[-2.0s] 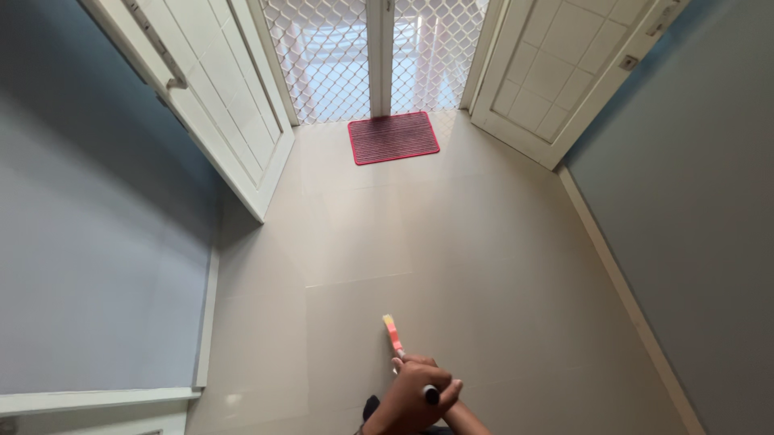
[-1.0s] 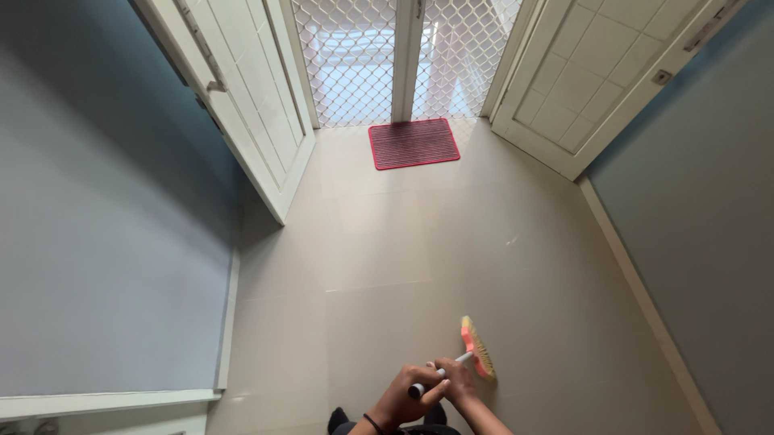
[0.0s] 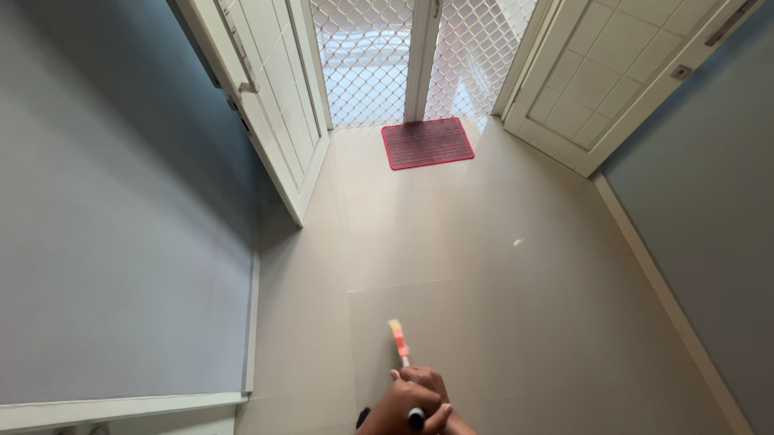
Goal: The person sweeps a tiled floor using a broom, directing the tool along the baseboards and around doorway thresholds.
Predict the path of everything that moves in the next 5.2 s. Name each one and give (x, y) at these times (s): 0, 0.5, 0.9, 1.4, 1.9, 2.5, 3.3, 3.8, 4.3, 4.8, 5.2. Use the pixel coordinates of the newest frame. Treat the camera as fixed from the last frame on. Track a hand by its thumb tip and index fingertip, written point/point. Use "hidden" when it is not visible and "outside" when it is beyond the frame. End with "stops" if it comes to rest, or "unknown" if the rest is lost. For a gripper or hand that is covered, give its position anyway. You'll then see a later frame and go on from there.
pink and yellow broom with white handle: (405, 359) (438, 347) (399, 348) (313, 355) (299, 359) (335, 373) outside outside outside outside outside
left hand: (449, 411)/(431, 421) (413, 378)/(399, 392) (372, 368)/(359, 381) (314, 388)/(308, 401) (292, 392)/(280, 405) (287, 395)/(280, 406) outside outside outside outside outside
right hand: (396, 377)/(406, 377) (411, 369)/(418, 370) (372, 376)/(382, 370) (312, 384)/(320, 390) (297, 377)/(304, 375) (309, 404)/(317, 403) outside outside outside outside outside

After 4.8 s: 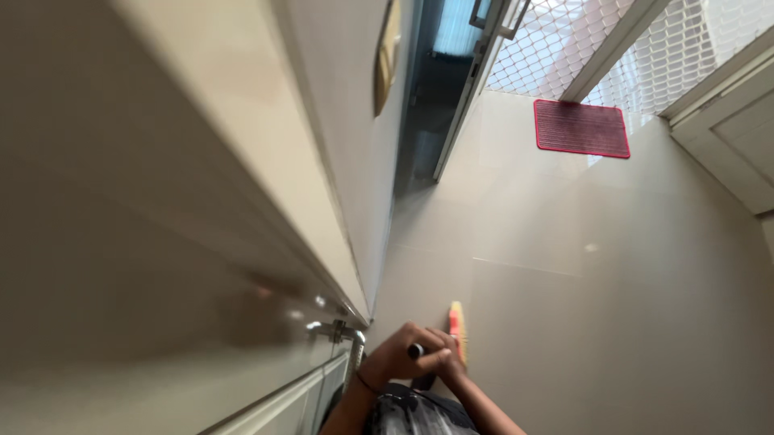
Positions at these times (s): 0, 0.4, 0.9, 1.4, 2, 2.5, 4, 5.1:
pink and yellow broom with white handle: (456, 331) (404, 348) (374, 380) (408, 410) (456, 430) (450, 407) (492, 305) (576, 271)
left hand: (443, 354)/(427, 364) (461, 411)/(454, 415) outside outside/(410, 399) (457, 412)/(453, 412) (449, 391)/(441, 395) (490, 311)/(482, 316) (574, 281)/(570, 293)
right hand: (414, 350)/(421, 349) (401, 377)/(404, 374) (390, 395)/(389, 390) (413, 424)/(417, 427) outside outside (520, 304)/(531, 320) (620, 292)/(634, 303)

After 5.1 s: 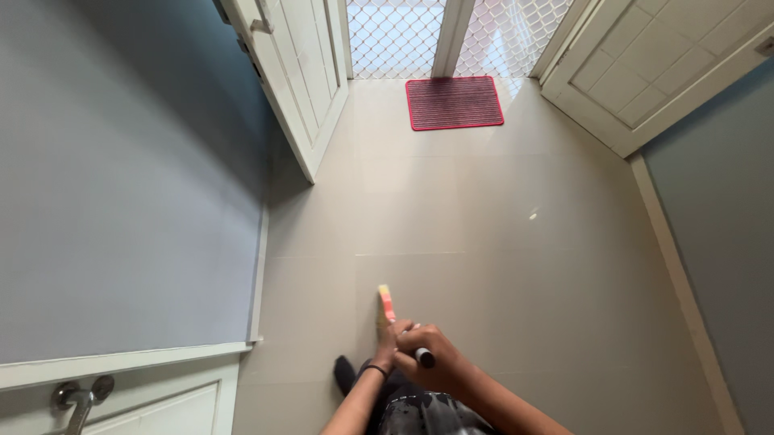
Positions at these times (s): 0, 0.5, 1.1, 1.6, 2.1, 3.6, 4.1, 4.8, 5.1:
pink and yellow broom with white handle: (392, 320) (414, 309) (419, 345) (461, 354) (482, 342) (552, 371) (579, 370) (574, 372) (610, 377)
left hand: (414, 318)/(414, 332) (426, 331)/(426, 330) (425, 339)/(417, 344) (459, 344)/(453, 348) (483, 354)/(482, 357) (563, 368)/(557, 365) (575, 374)/(573, 378) (581, 363)/(569, 368) (608, 361)/(598, 367)
right hand: (400, 355)/(415, 363) (403, 337)/(419, 343) (435, 362)/(446, 373) (488, 377)/(501, 389) (479, 390)/(493, 395) (630, 417)/(646, 427) (643, 432)/outside (681, 412)/(695, 426) (733, 416)/(752, 431)

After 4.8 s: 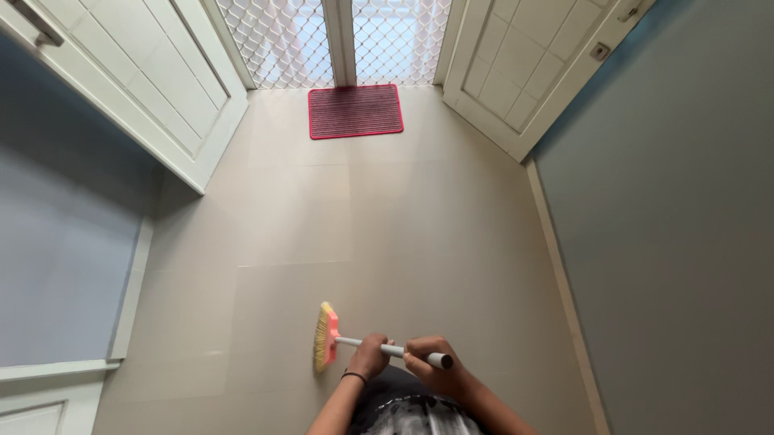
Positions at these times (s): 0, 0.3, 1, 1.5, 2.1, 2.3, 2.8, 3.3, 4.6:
pink and yellow broom with white handle: (358, 343) (388, 343) (444, 325) (419, 334) (466, 322) (494, 324) (517, 310) (493, 312) (626, 272)
left hand: (393, 342)/(385, 348) (416, 337)/(409, 344) (459, 331)/(460, 339) (448, 332)/(439, 341) (483, 317)/(473, 325) (503, 321)/(496, 328) (519, 309)/(521, 321) (508, 312)/(498, 319) (610, 295)/(607, 295)
right hand: (406, 356)/(419, 367) (446, 353)/(462, 364) (472, 362)/(488, 364) (486, 350)/(501, 361) (539, 334)/(553, 341) (565, 339)/(579, 341) (565, 347)/(579, 347) (576, 323)/(590, 333) (686, 302)/(706, 298)

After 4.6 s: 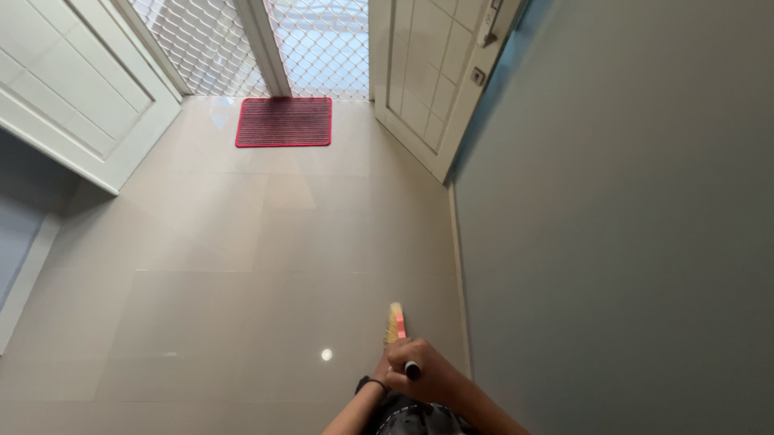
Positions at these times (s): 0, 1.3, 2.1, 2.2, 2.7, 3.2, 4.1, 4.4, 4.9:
pink and yellow broom with white handle: (400, 334) (437, 330) (503, 371) (494, 370) (450, 353) (448, 316) (455, 260) (446, 252) (373, 239)
left hand: (417, 354)/(414, 353) (456, 342)/(456, 334) (488, 377)/(491, 358) (466, 377)/(470, 351) (415, 373)/(403, 362) (408, 290)/(403, 308) (424, 242)/(427, 259) (416, 233)/(420, 246) (388, 225)/(380, 243)
right hand: (395, 375)/(412, 373) (485, 352)/(488, 356) (473, 413)/(486, 413) (463, 389)/(476, 393) (401, 346)/(404, 351) (405, 315)/(408, 313) (419, 275)/(420, 277) (410, 266)/(411, 269) (371, 271)/(380, 265)

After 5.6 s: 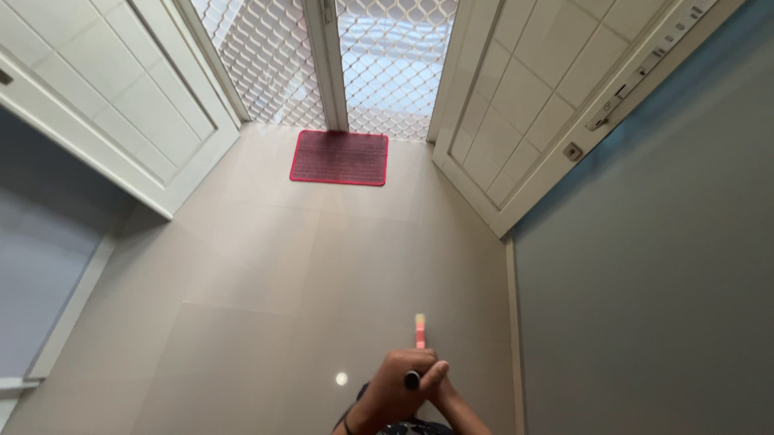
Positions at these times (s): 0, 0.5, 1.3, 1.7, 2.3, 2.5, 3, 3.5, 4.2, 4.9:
pink and yellow broom with white handle: (420, 346) (446, 363) (353, 330) (318, 342) (367, 341) (368, 338) (314, 313) (213, 304) (303, 281) (244, 256)
left hand: (445, 364)/(429, 383) (413, 358)/(411, 371) (383, 358)/(362, 373) (368, 362)/(344, 378) (326, 344)/(335, 340) (326, 341)/(336, 340) (271, 318)/(284, 318) (236, 308)/(214, 323) (253, 257)/(254, 274) (193, 239)/(189, 255)
right hand: (401, 360)/(406, 360) (410, 356)/(409, 360) (363, 351)/(367, 354) (334, 359)/(340, 366) (341, 346)/(341, 347) (343, 343)/(341, 345) (308, 335)/(310, 336) (240, 321)/(247, 323) (284, 291)/(288, 293) (245, 286)/(246, 287)

